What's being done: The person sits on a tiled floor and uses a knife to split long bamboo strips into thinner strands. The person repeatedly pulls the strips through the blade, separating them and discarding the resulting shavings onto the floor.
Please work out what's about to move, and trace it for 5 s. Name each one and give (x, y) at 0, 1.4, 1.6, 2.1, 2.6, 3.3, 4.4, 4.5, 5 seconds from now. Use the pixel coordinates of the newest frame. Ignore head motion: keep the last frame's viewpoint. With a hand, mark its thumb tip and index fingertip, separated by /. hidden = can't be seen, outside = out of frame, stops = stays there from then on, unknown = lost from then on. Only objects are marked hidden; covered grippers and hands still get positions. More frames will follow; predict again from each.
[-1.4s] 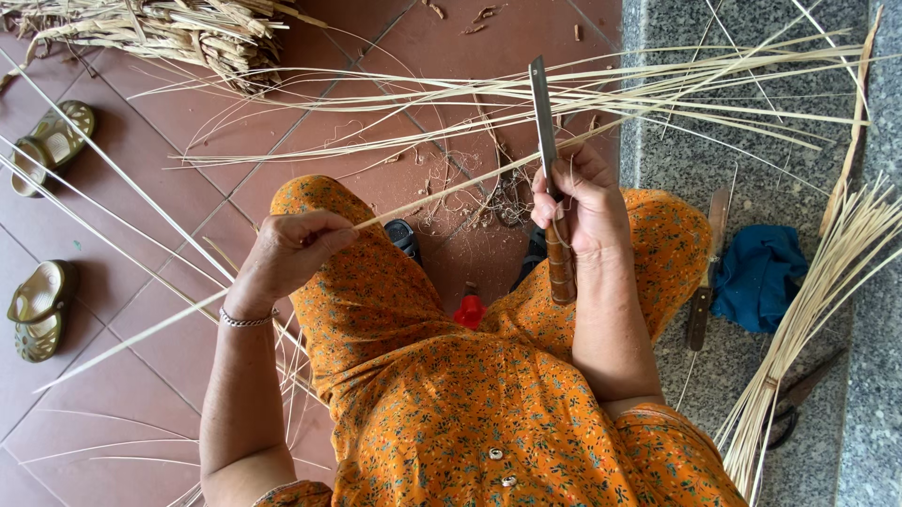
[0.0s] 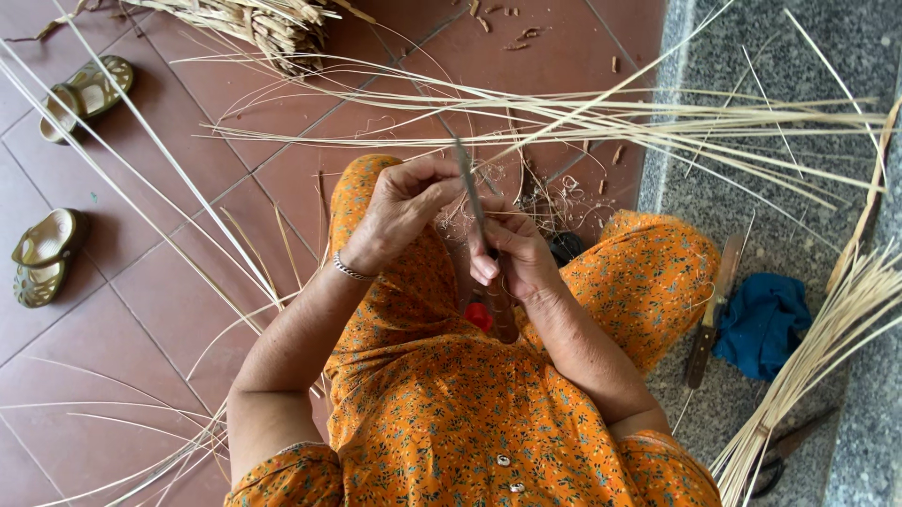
wooden-handled knife with broad blade: (483, 242) (526, 224) (512, 231) (516, 224) (562, 204) (528, 224) (638, 191) (672, 194) (684, 248)
long thin bamboo strip: (528, 141) (542, 150) (544, 141) (550, 148) (550, 168) (554, 164) (510, 190) (510, 196) (364, 114)
left hand: (456, 185)/(467, 174) (471, 203)/(477, 208) (470, 201)/(478, 208) (473, 208)/(475, 218) (466, 220)/(468, 226) (460, 216)/(460, 217) (423, 220)/(428, 216) (416, 220)/(421, 216) (296, 167)/(301, 164)
right hand: (493, 226)/(478, 203) (533, 205)/(524, 159) (521, 220)/(528, 165) (522, 218)/(538, 170) (570, 185)/(577, 164) (535, 209)/(557, 176) (661, 175)/(679, 147) (705, 177)/(731, 153) (742, 190)/(732, 179)

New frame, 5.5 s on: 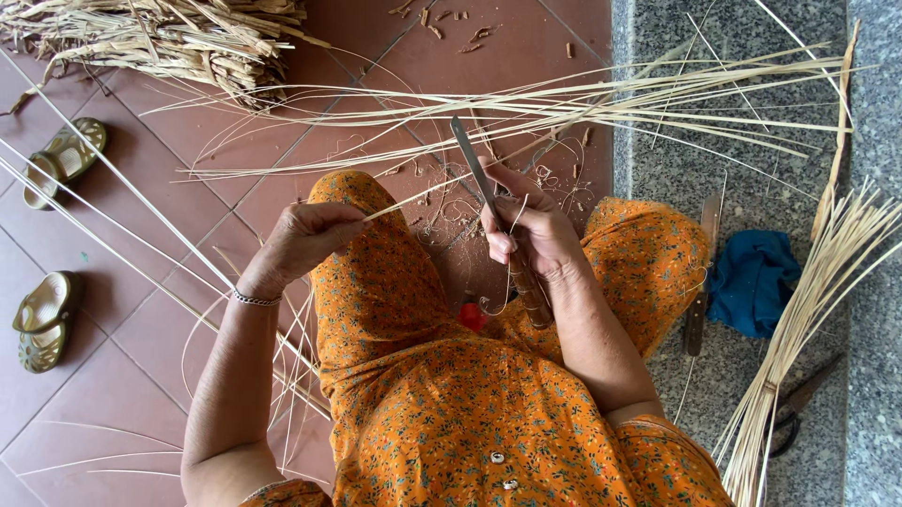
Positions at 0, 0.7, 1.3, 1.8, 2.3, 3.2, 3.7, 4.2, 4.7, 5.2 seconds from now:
wooden-handled knife with broad blade: (502, 225) (527, 240) (628, 209) (576, 224) (562, 203) (483, 239) (457, 251) (500, 209) (444, 251) (468, 239)
long thin bamboo strip: (430, 190) (450, 190) (386, 196) (401, 165) (436, 203) (446, 212) (438, 212) (402, 216) (442, 208) (423, 217)
left hand: (361, 225)/(369, 220) (381, 225)/(386, 218) (296, 229)/(300, 224) (375, 197)/(384, 200) (373, 251)/(382, 232) (402, 251)/(416, 252) (415, 234)/(423, 219) (373, 241)/(377, 241) (395, 249)/(394, 244) (402, 239)/(401, 234)
right hand: (506, 204)/(485, 163) (528, 199)/(509, 169) (651, 169)/(651, 137) (596, 196)/(575, 150) (577, 174)/(561, 149) (487, 218)/(467, 198) (457, 235)/(433, 207) (506, 194)/(488, 149) (446, 233)/(427, 225) (465, 222)/(441, 195)

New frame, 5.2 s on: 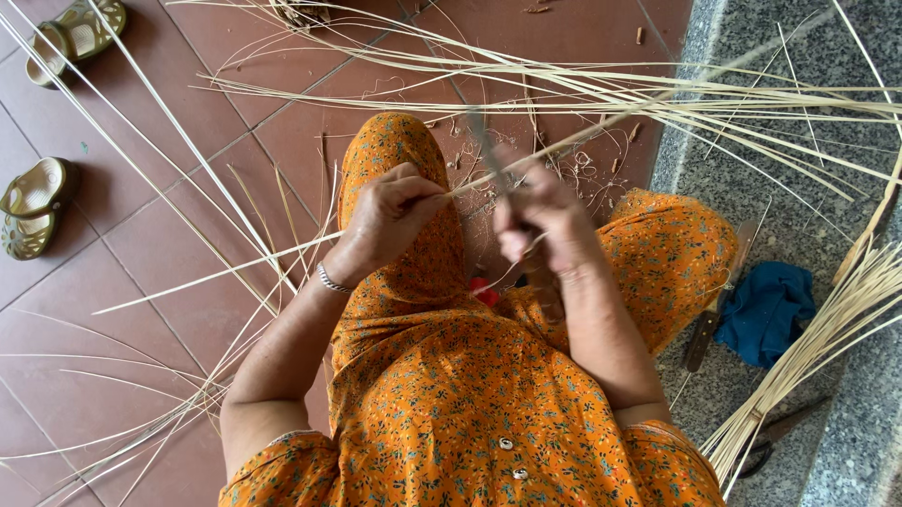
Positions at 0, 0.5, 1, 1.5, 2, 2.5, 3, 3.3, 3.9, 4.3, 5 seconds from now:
wooden-handled knife with broad blade: (516, 218) (575, 200) (525, 213) (566, 201) (610, 183) (489, 230) (543, 205) (534, 209) (636, 167) (481, 239) (467, 251)
long thin bamboo strip: (472, 184) (496, 171) (524, 159) (509, 158) (565, 142) (583, 132) (577, 119) (562, 118) (554, 107) (533, 134) (513, 156)
left hand: (443, 203)/(443, 197) (402, 214)/(407, 211) (425, 216)/(430, 210) (388, 212)/(394, 206) (370, 226)/(375, 216) (403, 224)/(407, 221) (395, 220)/(400, 215) (390, 221)/(395, 216) (387, 220)/(394, 216) (426, 218)/(437, 209) (427, 225)/(427, 223)
right hand: (518, 199)/(497, 164) (583, 172)/(572, 136) (527, 195)/(513, 167) (571, 177)/(559, 133) (620, 158)/(618, 113) (494, 212)/(472, 178) (549, 187)/(532, 149) (534, 187)/(552, 157) (646, 148)/(666, 109) (485, 217)/(467, 182) (463, 226)/(445, 208)

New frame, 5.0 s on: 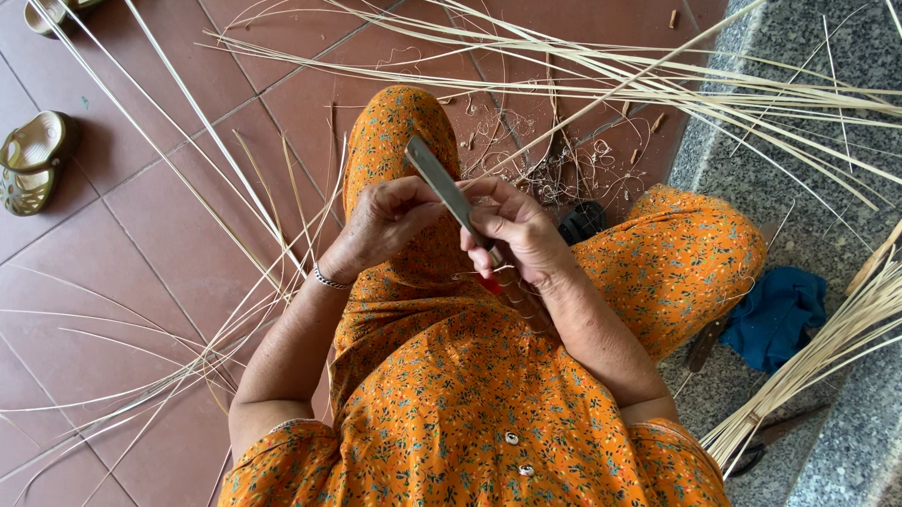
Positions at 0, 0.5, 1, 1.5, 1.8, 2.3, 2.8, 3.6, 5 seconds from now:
wooden-handled knife with broad blade: (481, 239) (550, 202) (562, 191) (504, 216) (549, 192) (580, 183) (531, 193) (564, 189) (622, 186)
long thin bamboo strip: (536, 142) (548, 153) (571, 143) (546, 159) (526, 164) (497, 165) (506, 167) (470, 182) (474, 176)
left hand: (440, 210)/(440, 208) (376, 230)/(376, 229) (297, 204)/(289, 168) (462, 194)/(455, 189) (422, 205)/(415, 205) (322, 208)/(321, 211) (453, 191)/(453, 166) (375, 208)/(370, 205) (356, 194)/(351, 187)
right hand: (478, 213)/(460, 193) (556, 176)/(547, 152) (564, 166)/(562, 147) (506, 193)/(502, 184) (547, 174)/(542, 167) (597, 158)/(595, 153) (535, 174)/(532, 167) (582, 162)/(577, 155) (640, 164)/(639, 153)

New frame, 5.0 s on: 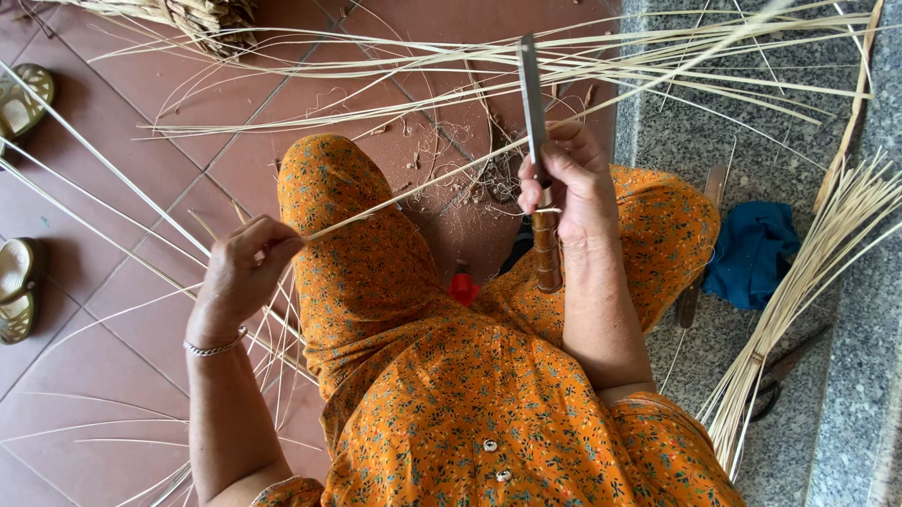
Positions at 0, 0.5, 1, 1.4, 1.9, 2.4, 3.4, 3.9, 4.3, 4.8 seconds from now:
wooden-handled knife with broad blade: (540, 169) (583, 158) (588, 159) (488, 210) (547, 172) (559, 167) (568, 159) (575, 151) (583, 152) (648, 149)
long thin bamboo strip: (402, 197) (355, 204) (422, 197) (426, 193) (396, 200) (396, 204) (431, 201) (429, 193) (445, 159) (382, 194)
left hand: (299, 243)/(293, 238) (223, 254)/(218, 249) (413, 198)/(410, 189) (406, 210)/(408, 201) (368, 219)/(375, 213) (382, 219)/(389, 209) (420, 204)/(425, 198) (425, 201)/(417, 177) (434, 165)/(430, 169) (289, 181)/(294, 187)
right hand: (548, 144)/(545, 134) (599, 129)/(598, 124) (603, 131)/(598, 106) (492, 189)/(473, 152) (554, 153)/(542, 128) (575, 140)/(558, 110) (583, 134)/(568, 108) (595, 130)/(581, 103) (602, 127)/(590, 101) (688, 101)/(679, 82)

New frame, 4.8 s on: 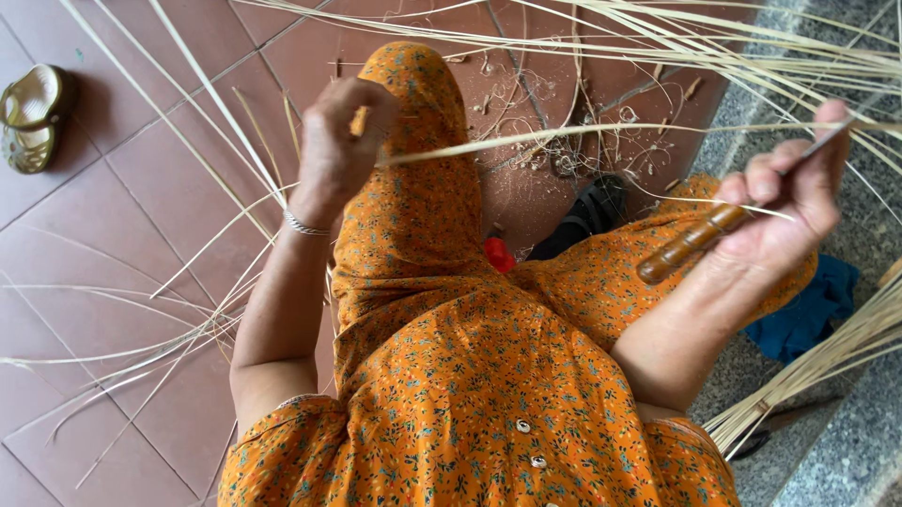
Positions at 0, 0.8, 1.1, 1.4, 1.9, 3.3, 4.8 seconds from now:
wooden-handled knife with broad blade: (761, 190) (789, 168) (751, 160) (717, 151) (653, 140) (616, 183) outside
long thin bamboo strip: (472, 146) (281, 145) hidden hidden hidden hidden hidden
loose bunch of thin shaved bamboo strands: (214, 324) (214, 324) (214, 324) (214, 324) (214, 324) (268, 275) (306, 218)
left hand: (383, 101)/(386, 108) (257, 160)/(258, 170) unknown
right hand: (833, 155)/(830, 130) (837, 128)/(818, 139) (788, 108)/(769, 119) (743, 113)/(734, 111) (634, 126)/(641, 110) (592, 130)/(602, 132) outside

